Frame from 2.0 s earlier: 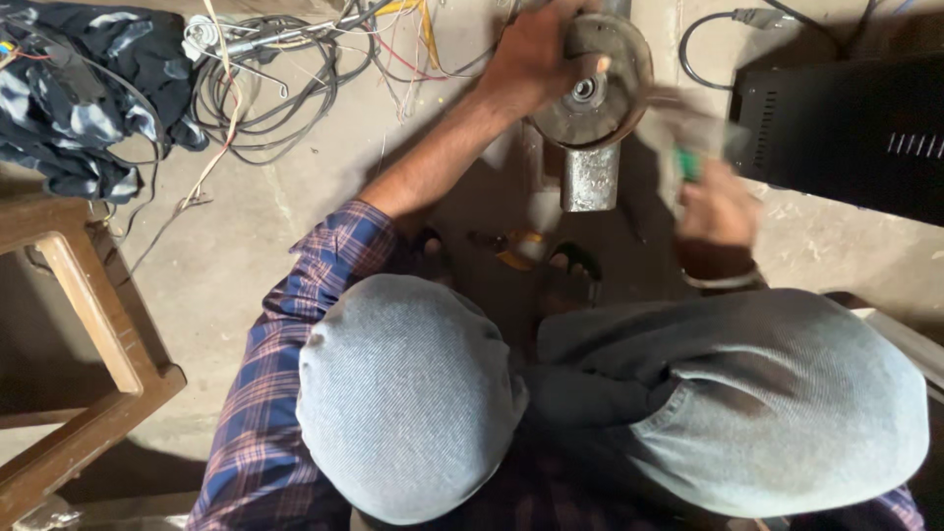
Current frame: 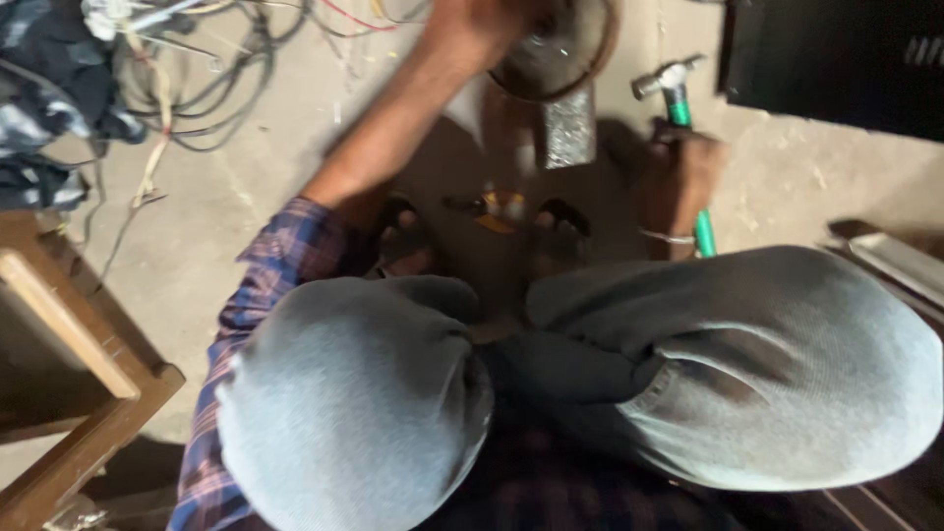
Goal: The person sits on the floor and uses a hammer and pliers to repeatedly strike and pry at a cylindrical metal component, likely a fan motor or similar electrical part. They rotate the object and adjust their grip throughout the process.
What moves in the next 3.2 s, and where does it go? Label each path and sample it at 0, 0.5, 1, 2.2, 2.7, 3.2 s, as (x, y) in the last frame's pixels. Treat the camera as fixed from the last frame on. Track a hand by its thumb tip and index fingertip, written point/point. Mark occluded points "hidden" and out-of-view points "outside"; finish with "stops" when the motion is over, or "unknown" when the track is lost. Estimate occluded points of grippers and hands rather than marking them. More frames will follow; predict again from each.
round metal motor housing: hidden hidden (567, 25) (547, 8) (551, 21) (546, 17)
hammer with green handle: (684, 140) (678, 157) (678, 157) (678, 157) (678, 157) (798, 80)
metal punch rod: hidden (735, 111) (620, 39) (604, 40) (575, 43) (584, 34)
right hand: (667, 146)/(695, 123) (696, 114)/(716, 105) (597, 51)/(612, 36) (606, 56)/(612, 25) (658, 86)/(715, 45) (743, 107)/(802, 36)

